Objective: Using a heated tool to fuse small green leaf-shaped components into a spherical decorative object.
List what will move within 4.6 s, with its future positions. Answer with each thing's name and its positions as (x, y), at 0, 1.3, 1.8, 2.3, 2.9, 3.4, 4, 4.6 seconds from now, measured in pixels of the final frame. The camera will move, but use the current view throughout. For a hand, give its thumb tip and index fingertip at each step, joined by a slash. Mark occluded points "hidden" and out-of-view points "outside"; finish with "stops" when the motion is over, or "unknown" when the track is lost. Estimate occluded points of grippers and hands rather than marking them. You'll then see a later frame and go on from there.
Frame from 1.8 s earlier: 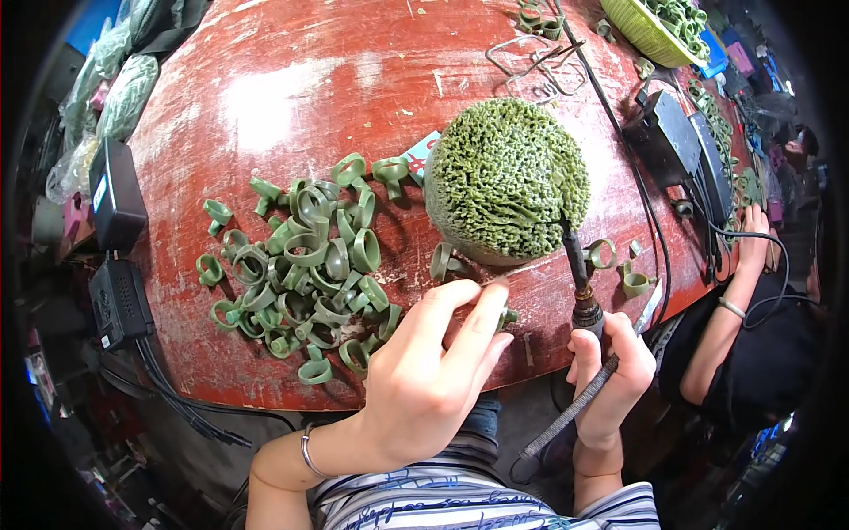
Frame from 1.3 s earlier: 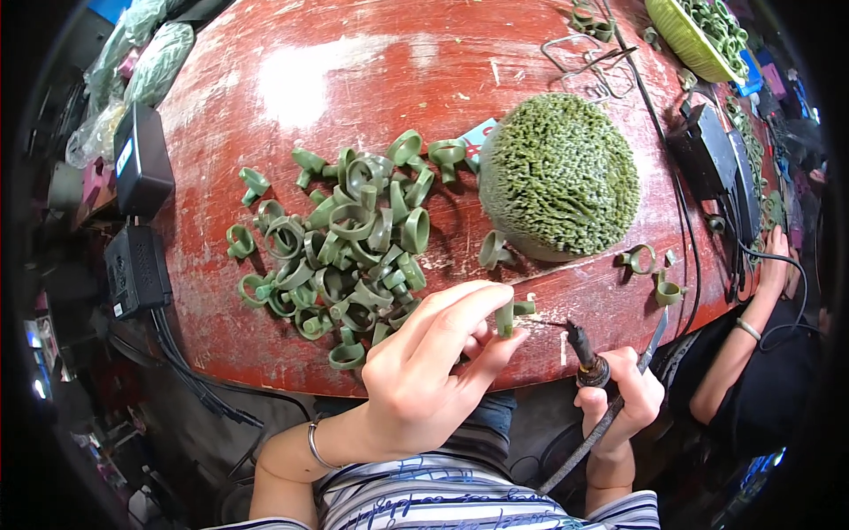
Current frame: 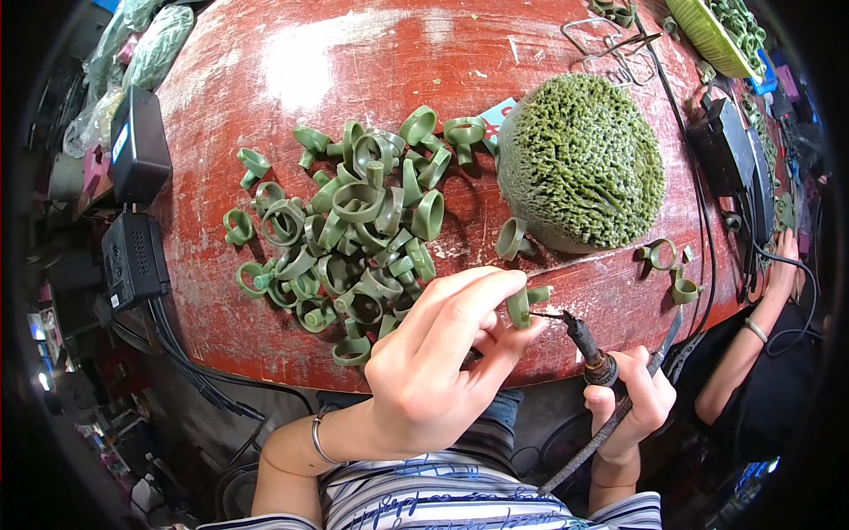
soldering iron: (597, 363) hidden hidden hidden (626, 343) (632, 348) (595, 373) (597, 373)
flat metal carving blade: (618, 415) hidden hidden hidden (633, 406) (636, 407) (616, 417) (616, 417)
green wax ring with stem: (521, 305) (521, 303) (522, 303) (523, 303) (523, 314) (521, 320) stops

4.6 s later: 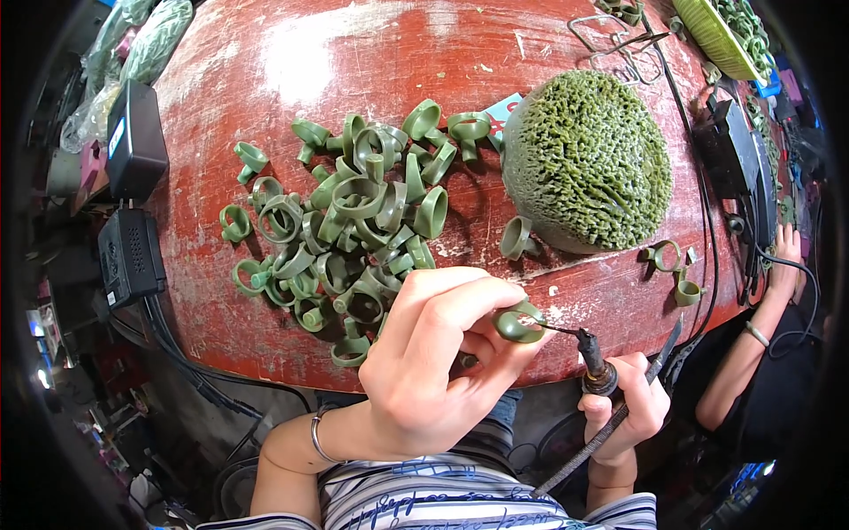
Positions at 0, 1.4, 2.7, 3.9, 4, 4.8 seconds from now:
soldering iron: (598, 374) (631, 372) (639, 334) (682, 319) (718, 242) (681, 134)
flat metal carving blade: (617, 419) (634, 424) (643, 403) (686, 399) (712, 356) (699, 287)
green wax ring with stem: (519, 322) (520, 319) (532, 359) (522, 351) (529, 355) (365, 344)
left hand: (511, 336)/(501, 281) (521, 333)/(504, 277) (522, 378)/(515, 353) (509, 379)/(498, 347) (519, 380)/(503, 351) (377, 357)/(346, 345)
right hand: (559, 397)/(601, 364) (617, 394)/(607, 372) (613, 357)/(631, 341) (670, 343)/(675, 324) (714, 278)/(719, 261) (657, 223)/(666, 177)

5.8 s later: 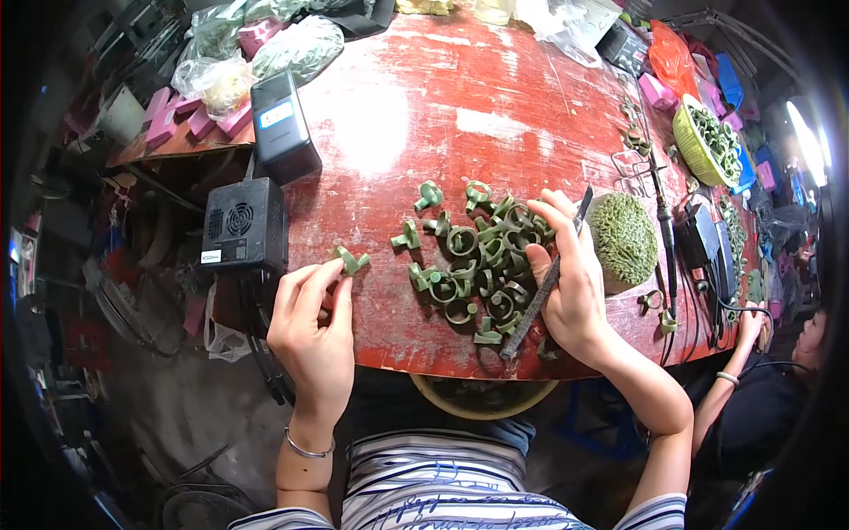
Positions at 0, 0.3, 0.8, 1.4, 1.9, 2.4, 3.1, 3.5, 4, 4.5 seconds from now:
flat metal carving blade: (552, 274) (560, 269) (561, 294) (555, 315) (535, 423) (552, 381) (498, 297) (510, 379) (493, 427) (488, 372)
pile of green wax rings: (484, 261) (487, 258) (478, 263) (474, 264) (463, 250) (463, 250) (449, 317) (433, 378) hidden hidden
yellow plastic basket of wax rings: (483, 395) (483, 395) (478, 383) (463, 395) (455, 397) (455, 393) (440, 392) stops
left hand: (343, 284)/(337, 265) (406, 366)/(403, 359) (415, 370)/(409, 343) (387, 405)/(393, 398) (384, 406)/(391, 400) (377, 404)/(387, 389) (355, 400)/(360, 388) (361, 403)/(365, 408) (361, 402)/(364, 404) (360, 402)/(358, 405)
right hand: (533, 250)/(540, 206) (538, 232)/(545, 193) (519, 273)/(530, 215) (517, 294)/(524, 250) (492, 416)/(493, 392) (497, 373)/(490, 346) (451, 300)/(430, 279) (464, 383)/(443, 365) (450, 423)/(439, 418) (432, 353)/(419, 333)

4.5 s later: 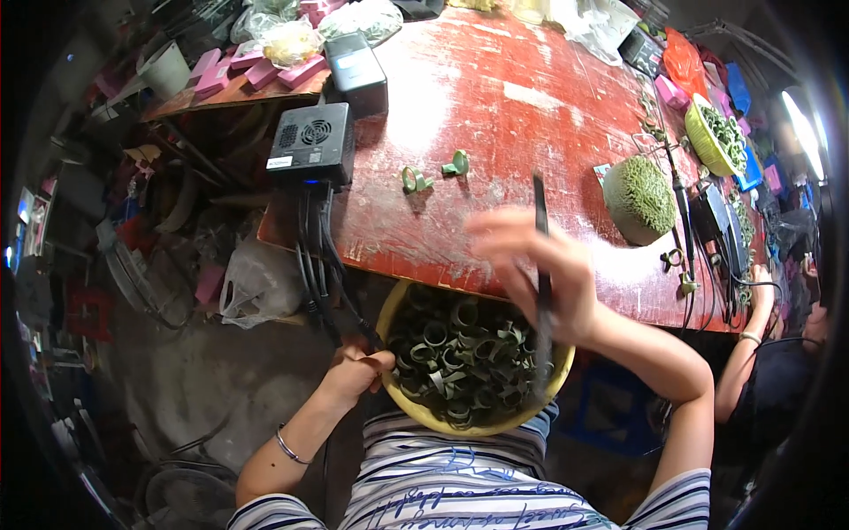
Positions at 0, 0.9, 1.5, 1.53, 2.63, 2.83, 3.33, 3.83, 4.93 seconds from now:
flat metal carving blade: (544, 285) (507, 332) (672, 362) (684, 369) hidden (794, 389) (768, 321) (678, 249) (680, 160)
yellow plastic basket of wax rings: (472, 352) (448, 354) (519, 374) (526, 378) (652, 214) (587, 93) (493, 40) (531, 26) (531, 26)
left hand: (390, 359)/(388, 361) (380, 361)/(385, 346) (443, 348)/(448, 335) (450, 351)/(456, 338) (556, 172)/(568, 158) (477, 81)/(480, 81) (431, 60)/(425, 57) (505, 79)/(506, 89) (738, 233)/(748, 221)
right hand: (491, 269)/(482, 244) (473, 343)/(455, 321) (644, 302)/(635, 291) (658, 307)/(648, 296) (806, 356)/(764, 392) (790, 315)/(751, 339) (747, 288)/(726, 275) (657, 213)/(657, 196) (744, 305)/(746, 300)

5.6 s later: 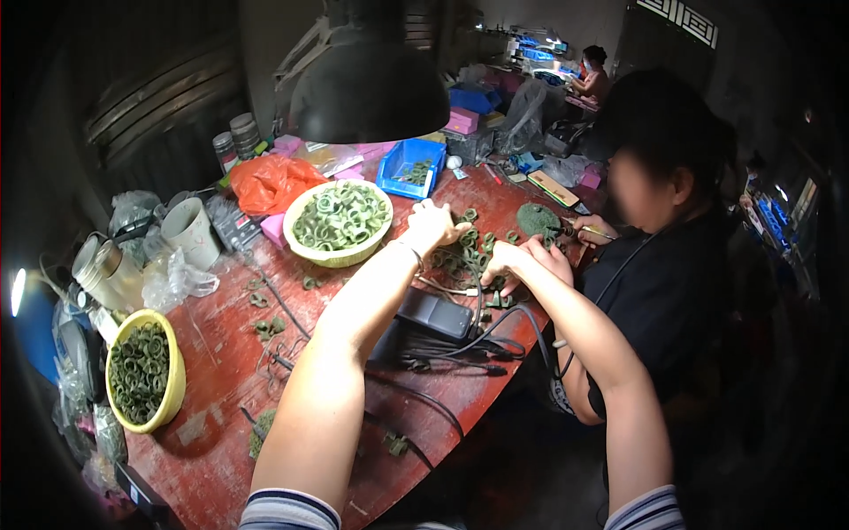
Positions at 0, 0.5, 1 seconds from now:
left hand: (471, 227)/(445, 206) (481, 228)/(449, 209) (463, 205)/(446, 208)
right hand: (489, 285)/(502, 268) (463, 251)/(466, 226) (465, 224)/(459, 210)

